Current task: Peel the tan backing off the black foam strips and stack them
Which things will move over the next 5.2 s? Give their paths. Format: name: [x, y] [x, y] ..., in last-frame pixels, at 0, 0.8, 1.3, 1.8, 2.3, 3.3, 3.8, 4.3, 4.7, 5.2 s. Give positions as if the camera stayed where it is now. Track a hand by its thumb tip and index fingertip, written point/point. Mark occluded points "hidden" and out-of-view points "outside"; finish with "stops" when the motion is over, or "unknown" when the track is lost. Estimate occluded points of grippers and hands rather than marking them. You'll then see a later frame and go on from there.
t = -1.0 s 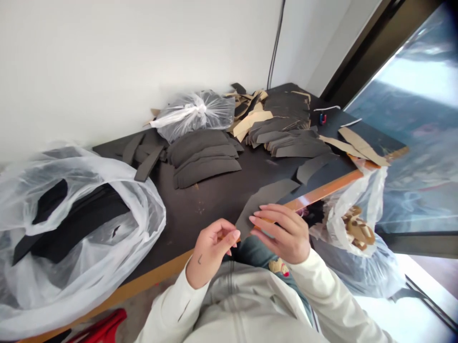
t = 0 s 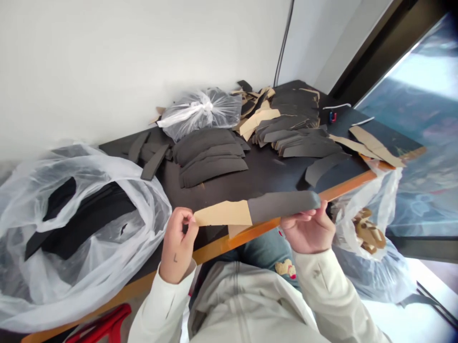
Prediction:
black foam strip: [281, 204] [241, 264] [268, 270] [205, 224] [229, 228] [232, 210] stops
tan backing paper: [223, 214] [231, 212] [263, 214] [440, 210] hidden hidden hidden hidden hidden hidden
left hand: [194, 217]/[194, 221] [233, 240]/[231, 240] [254, 290]/[260, 296] [214, 220]/[204, 213] [226, 223]/[218, 218] [217, 224]/[222, 215] stops
right hand: [317, 202]/[299, 199] [271, 280]/[260, 268] [264, 208]/[271, 214] [430, 196]/[440, 209] unknown

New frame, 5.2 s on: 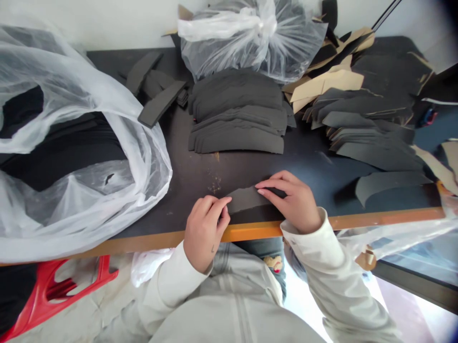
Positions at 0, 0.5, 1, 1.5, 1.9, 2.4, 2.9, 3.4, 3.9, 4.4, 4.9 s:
black foam strip: [245, 199] [240, 198] [238, 197] [239, 196] [237, 195] [236, 197] [239, 197] [239, 198] [249, 194] [260, 191] [260, 193]
left hand: [224, 207]/[232, 199] [213, 213]/[207, 199] [214, 215]/[204, 210] [221, 216]/[217, 207] [222, 214]/[217, 206] [218, 216]/[214, 203] [214, 218]/[205, 213] [213, 218]/[206, 214] [249, 251]/[253, 203] [261, 256]/[263, 204] [264, 248]/[264, 197]
right hand: [261, 188]/[256, 186] [262, 189]/[250, 187] [261, 189]/[250, 187] [262, 188]/[251, 187] [262, 189]/[250, 187] [261, 189]/[250, 187] [262, 189]/[250, 188] [261, 189]/[250, 187] [261, 189]/[253, 182] [283, 190]/[290, 190] [282, 189]/[288, 194]

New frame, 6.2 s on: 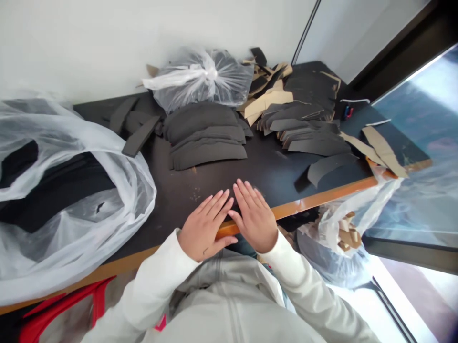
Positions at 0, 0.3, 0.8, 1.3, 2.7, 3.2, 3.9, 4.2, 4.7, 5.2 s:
black foam strip: [231, 203] [221, 202] [243, 214] [210, 161] stops
black foam strip: [330, 166] [330, 166] [330, 166] [330, 166] [312, 168] [255, 163] [251, 203] [273, 193] [204, 260] [225, 260]
tan backing paper: hidden hidden hidden hidden hidden hidden [212, 210] [199, 201] [210, 210] [225, 220]
left hand: [236, 241]/[231, 201] [205, 258]/[201, 226] [227, 251]/[227, 226] [102, 150]/[103, 123] [243, 233]/[241, 233] [236, 211]/[233, 215] [188, 213]/[190, 223] [159, 206]/[160, 210] [209, 228]/[193, 228] [234, 250]/[230, 263]
right hand: [228, 210]/[233, 187] [236, 206]/[242, 183] [271, 203]/[271, 182] [269, 194]/[265, 185] [305, 188]/[301, 180] [245, 212]/[234, 204] [272, 204]/[265, 205] [314, 206]/[316, 199] [225, 335]/[233, 306] [252, 257]/[248, 235]

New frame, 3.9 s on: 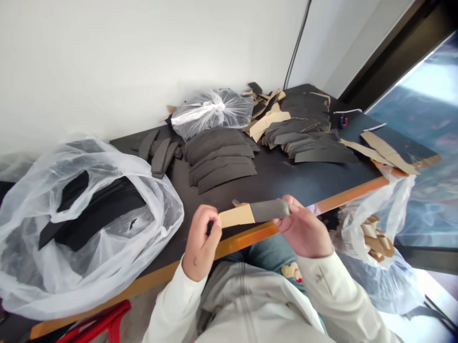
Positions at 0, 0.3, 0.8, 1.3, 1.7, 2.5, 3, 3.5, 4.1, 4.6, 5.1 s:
black foam strip: [268, 210] [288, 198] [236, 263] [253, 267] [258, 290] [245, 225] [242, 228] [243, 230] [238, 232] [242, 231] [244, 229]
tan backing paper: [236, 215] [222, 210] [234, 216] [250, 223] [327, 182] hidden hidden hidden hidden hidden hidden
white plastic bag of tan scraps: [374, 229] [374, 229] [374, 229] [374, 229] [374, 229] [374, 229] [387, 213] [375, 220] [385, 213] hidden hidden
left hand: [217, 220]/[218, 228] [189, 216]/[190, 220] [237, 229]/[227, 227] [261, 252]/[259, 262] [288, 275]/[263, 266] [252, 223]/[251, 223] [251, 227]/[249, 227] [252, 228]/[250, 228] [250, 230]/[246, 232] [251, 231]/[248, 233] [256, 227]/[254, 227]
right hand: [289, 205]/[283, 208] [326, 203]/[327, 198] [270, 305]/[271, 290] [280, 249]/[272, 234] [333, 188]/[333, 196] [319, 203]/[322, 202] [393, 219]/[393, 222] [379, 216]/[386, 217] [373, 207]/[381, 202] unknown

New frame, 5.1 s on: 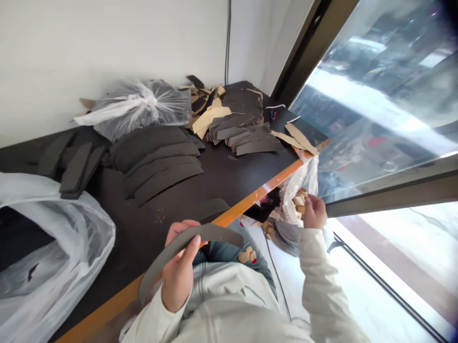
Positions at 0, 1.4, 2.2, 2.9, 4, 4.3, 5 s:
black foam strip: [188, 236] [187, 234] [191, 237] [190, 237] [197, 231] [200, 241] [190, 221]
white plastic bag of tan scraps: hidden [302, 198] [292, 206] [290, 205] [294, 204] stops
left hand: [195, 233]/[196, 232] [196, 231]/[194, 232] [199, 235]/[197, 236] [197, 235]/[195, 235] [198, 232]/[197, 231] [200, 244]/[199, 242] [168, 233]/[170, 233]

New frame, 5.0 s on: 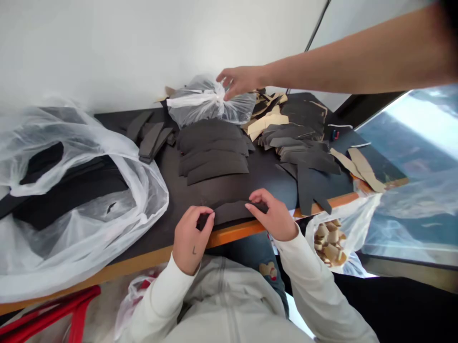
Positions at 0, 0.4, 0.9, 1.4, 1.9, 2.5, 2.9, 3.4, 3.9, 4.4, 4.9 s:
black foam strip: [231, 212] [227, 208] [227, 208] [227, 208] [226, 210] [219, 212] [217, 213] [218, 213] [218, 212] [239, 210] [235, 212]
left hand: [212, 215]/[213, 215] [210, 210]/[213, 209] [210, 209]/[213, 208] [209, 210]/[213, 208] [209, 210]/[213, 209] [199, 209]/[196, 218] [199, 215]/[197, 224] [200, 217]/[196, 226] [201, 213]/[202, 211] [236, 242]/[230, 204] [258, 238]/[247, 201]
right hand: [248, 204]/[251, 201] [243, 201]/[243, 201] [242, 201]/[243, 200] [243, 202]/[243, 200] [244, 201]/[240, 195] [244, 204]/[230, 202] [244, 204]/[231, 201] [244, 205]/[231, 202] [244, 204]/[231, 202] [266, 196]/[272, 195] [260, 207]/[265, 216]

